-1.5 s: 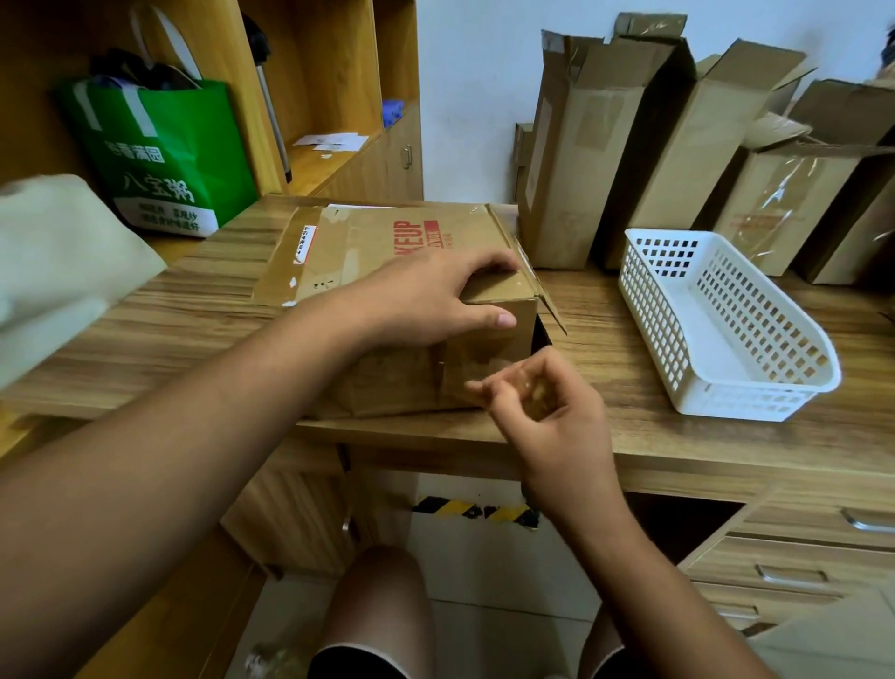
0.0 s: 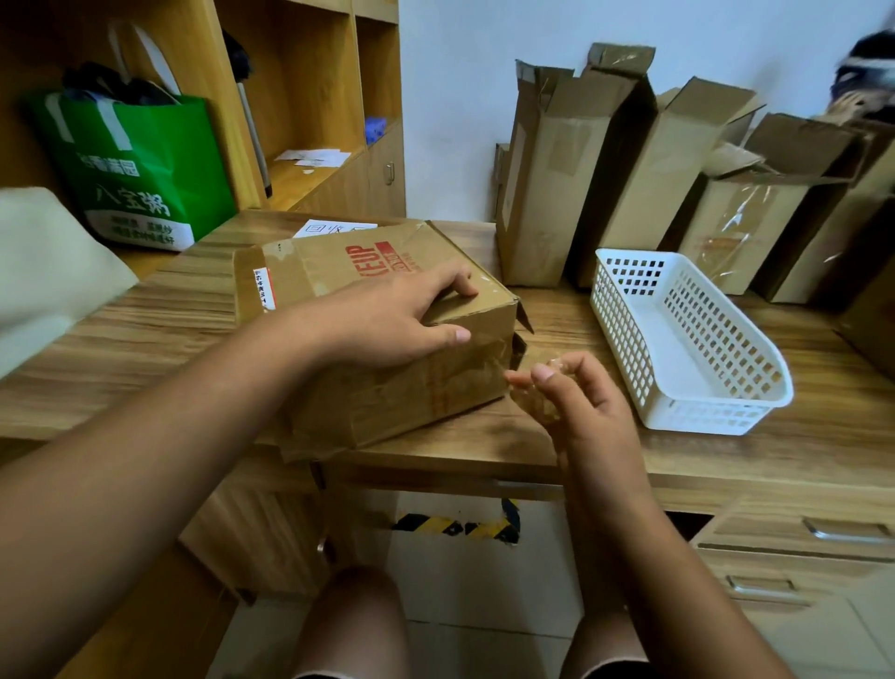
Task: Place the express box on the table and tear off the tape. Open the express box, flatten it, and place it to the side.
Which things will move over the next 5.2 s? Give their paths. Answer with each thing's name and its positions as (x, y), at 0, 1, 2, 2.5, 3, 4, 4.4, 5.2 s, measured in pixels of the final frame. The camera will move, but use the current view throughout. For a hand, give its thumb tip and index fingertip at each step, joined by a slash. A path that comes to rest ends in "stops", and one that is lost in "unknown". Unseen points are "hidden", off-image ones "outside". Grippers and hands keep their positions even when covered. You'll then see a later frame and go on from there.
cardboard box with red MAKEUP print: (385, 329) (384, 329) (392, 328) (393, 321) (391, 326) (390, 326) (390, 327) (409, 317)
crumpled yellowish clear tape: (538, 389) (541, 366) (661, 293) (650, 328) (648, 339) (643, 342) (641, 331) (647, 328)
left hand: (471, 331)/(479, 290) (471, 330)/(484, 288) (478, 348)/(498, 307) stops
right hand: (533, 363)/(540, 378) (516, 390)/(537, 351) (658, 291)/(661, 288) (639, 330)/(644, 326) (654, 320)/(651, 325) (652, 322)/(649, 322) (654, 311)/(657, 306) (502, 309)/(485, 273)

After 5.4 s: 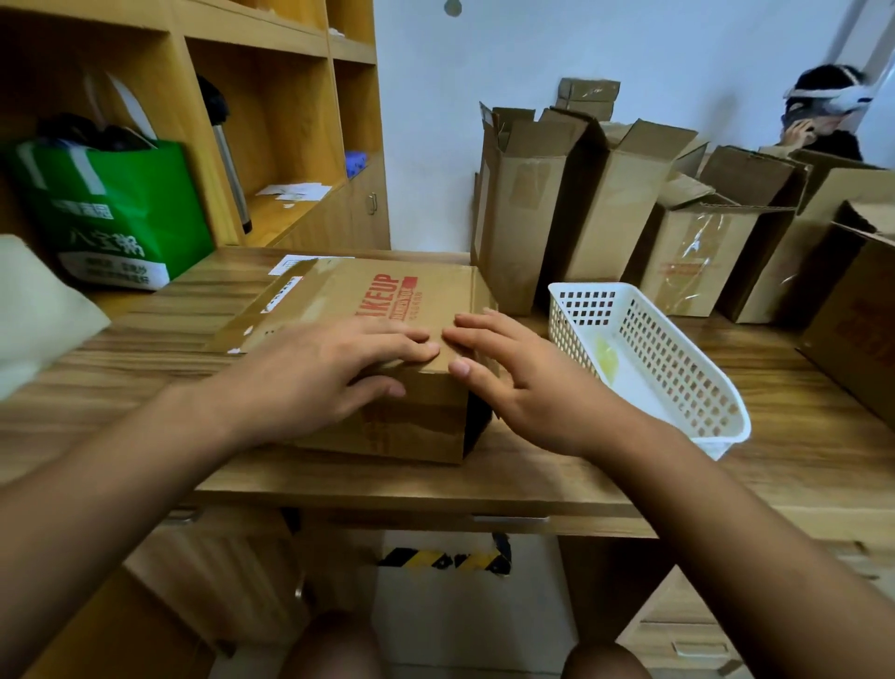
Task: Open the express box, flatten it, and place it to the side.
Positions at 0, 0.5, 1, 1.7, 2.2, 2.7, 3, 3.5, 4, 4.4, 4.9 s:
cardboard box with red MAKEUP print: (371, 350) (389, 362) (384, 359) (427, 353) stops
left hand: (403, 391)/(442, 345) (393, 374)/(394, 361) (396, 399)/(410, 356) (334, 375)/(363, 334) (390, 439)/(379, 338) (372, 375)/(390, 336) (370, 355)/(389, 334) (387, 376)/(404, 324) (387, 367)/(406, 326) (392, 370)/(403, 323) (400, 382)/(388, 327)
right hand: (455, 360)/(443, 322) (418, 427)/(399, 376) (453, 336)/(438, 310) (497, 425)/(481, 343) (513, 431)/(495, 344) (560, 380)/(551, 335) (557, 438)/(548, 387) (496, 511)/(477, 475) (490, 412)/(531, 382) (468, 393)/(536, 360) (534, 412)/(518, 394)

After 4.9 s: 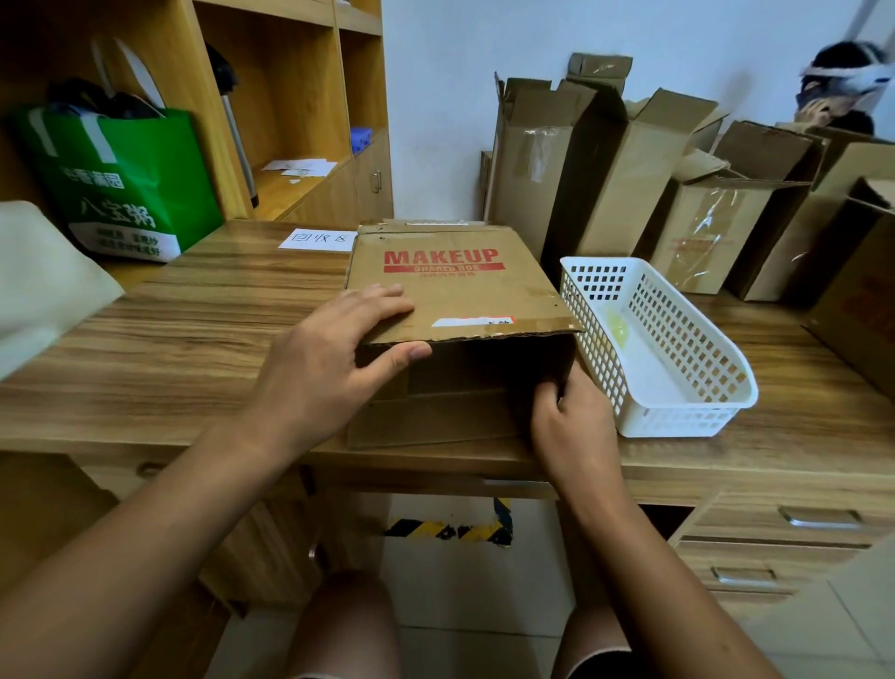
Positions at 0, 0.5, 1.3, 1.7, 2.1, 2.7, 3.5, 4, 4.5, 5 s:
cardboard box with red MAKEUP print: (450, 322) (452, 325) (460, 325) (455, 325) (458, 331) (431, 366) (420, 378) (336, 316) (266, 285) (259, 294)
left hand: (423, 341)/(409, 291) (438, 379)/(326, 314) (360, 397)/(344, 296) (328, 419)/(352, 306) (330, 444)/(378, 331) (391, 433)/(402, 383) (347, 407)/(323, 357) (253, 340)/(246, 297) (199, 304)/(195, 273) (199, 302)/(202, 290)
right hand: (548, 377)/(532, 360) (551, 380)/(533, 370) (553, 380)/(546, 356) (566, 410)/(538, 371) (607, 329)/(534, 352) (550, 398)/(561, 370) (518, 390)/(546, 352) (438, 333)/(459, 297) (347, 297)/(366, 283) (322, 304)/(346, 301)

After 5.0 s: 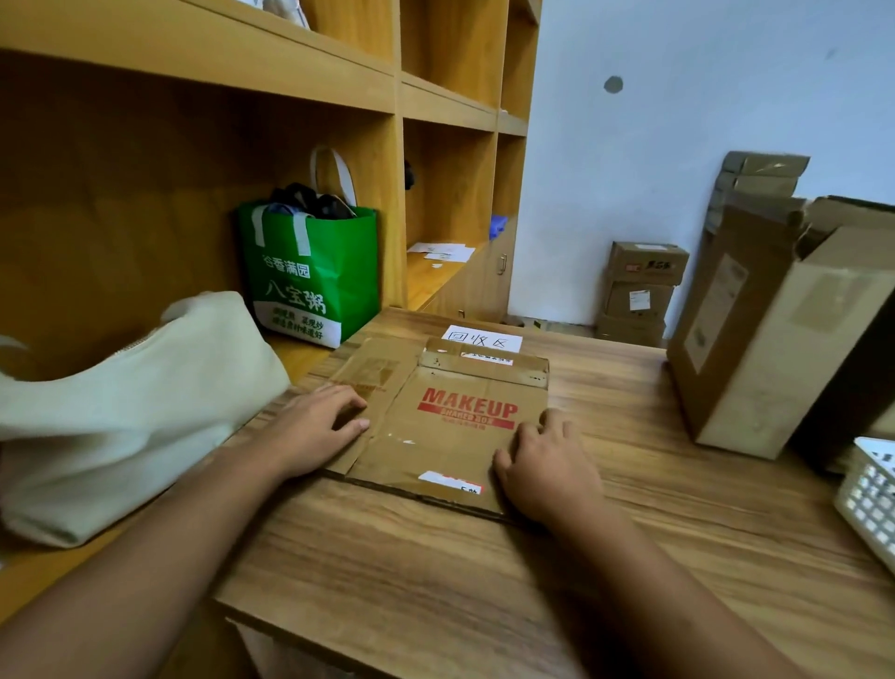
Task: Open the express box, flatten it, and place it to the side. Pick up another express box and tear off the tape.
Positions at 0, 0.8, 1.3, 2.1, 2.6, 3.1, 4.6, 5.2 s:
cardboard box with red MAKEUP print: (434, 420) (439, 406) (421, 400) stops
white plastic basket: (874, 497) (874, 497) (874, 497) (874, 497) (874, 497) (874, 497) (874, 497) outside
cardboard box with white shipping label: (769, 329) (769, 329) (769, 329) (769, 329) (777, 333) (784, 349) (732, 572) (718, 608)
left hand: (368, 417)/(370, 400) (375, 396)/(375, 377) (632, 601)/(624, 541) outside outside outside/(761, 646) outside outside
right hand: (502, 443)/(522, 435) (542, 406)/(539, 393) (720, 520)/(705, 472) outside (869, 278)/(854, 253) outside outside outside

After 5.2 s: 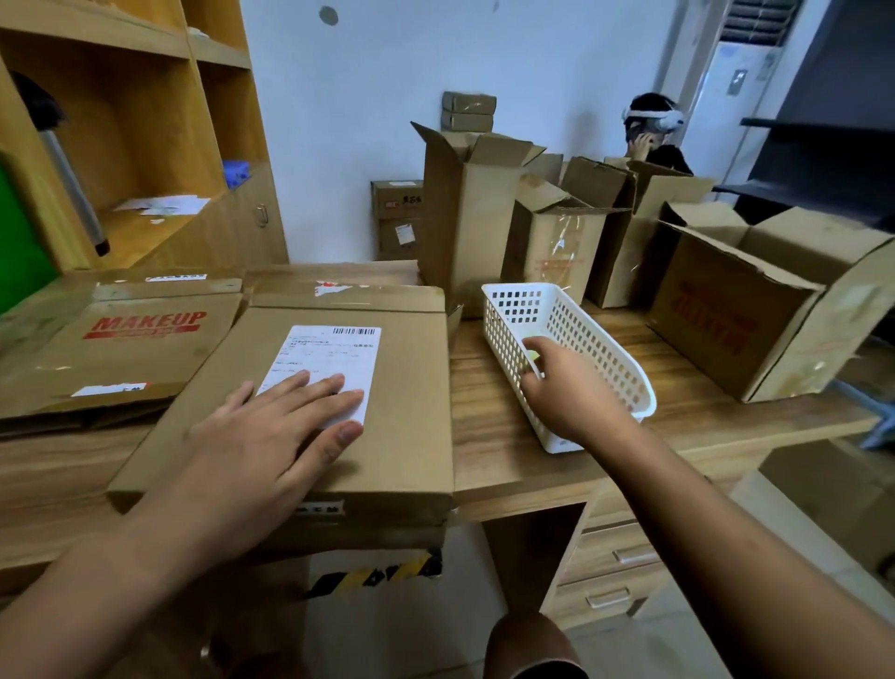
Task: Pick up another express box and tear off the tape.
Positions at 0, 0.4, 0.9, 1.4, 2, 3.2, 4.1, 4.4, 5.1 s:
white plastic basket: (564, 361) (630, 357) stops
cardboard box with white shipping label: (315, 406) (341, 404) (358, 382) (367, 379) (368, 377) (374, 367) (368, 367) stops
left hand: (342, 423)/(367, 384) (382, 402)/(393, 372) (400, 370)/(400, 353) (373, 384)/(393, 360) (446, 394)/(458, 351) (404, 396)/(442, 367) stops
right hand: (524, 368)/(524, 333) (591, 365)/(592, 337) (560, 367)/(540, 338) (494, 400)/(476, 375) (499, 411)/(477, 389) (463, 465)/(438, 444) (449, 470)/(437, 427) (450, 464)/(431, 432) (446, 465)/(429, 433)

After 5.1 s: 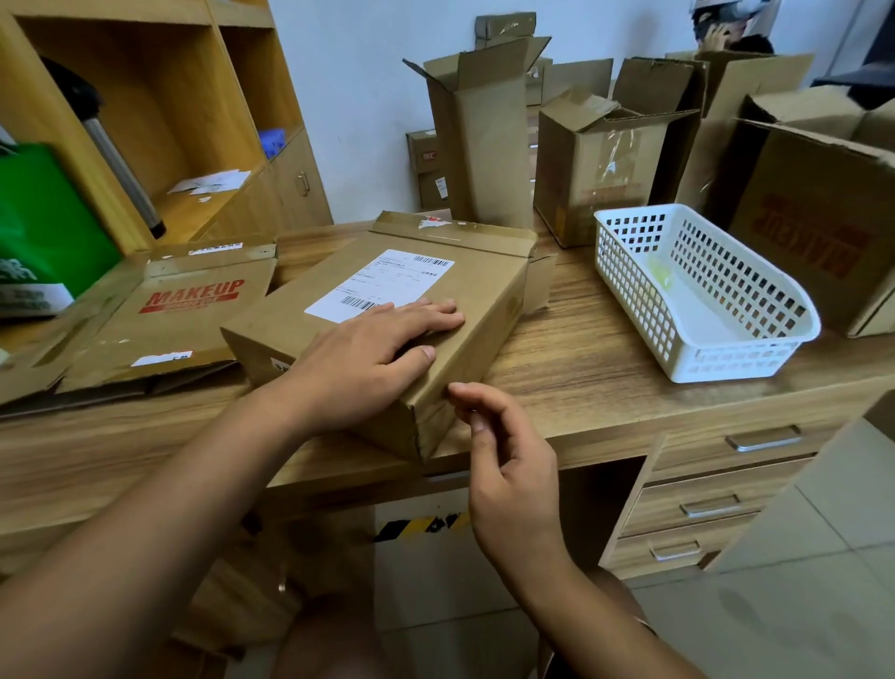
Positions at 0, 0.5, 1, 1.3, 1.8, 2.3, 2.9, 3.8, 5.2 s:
right hand: (479, 420)/(458, 387) (481, 416)/(460, 383) (485, 418)/(460, 399) (480, 430)/(456, 396) (468, 406)/(460, 368) (457, 393)/(457, 387) (455, 409)/(457, 411) (443, 437)/(440, 435) (441, 459)/(455, 408)

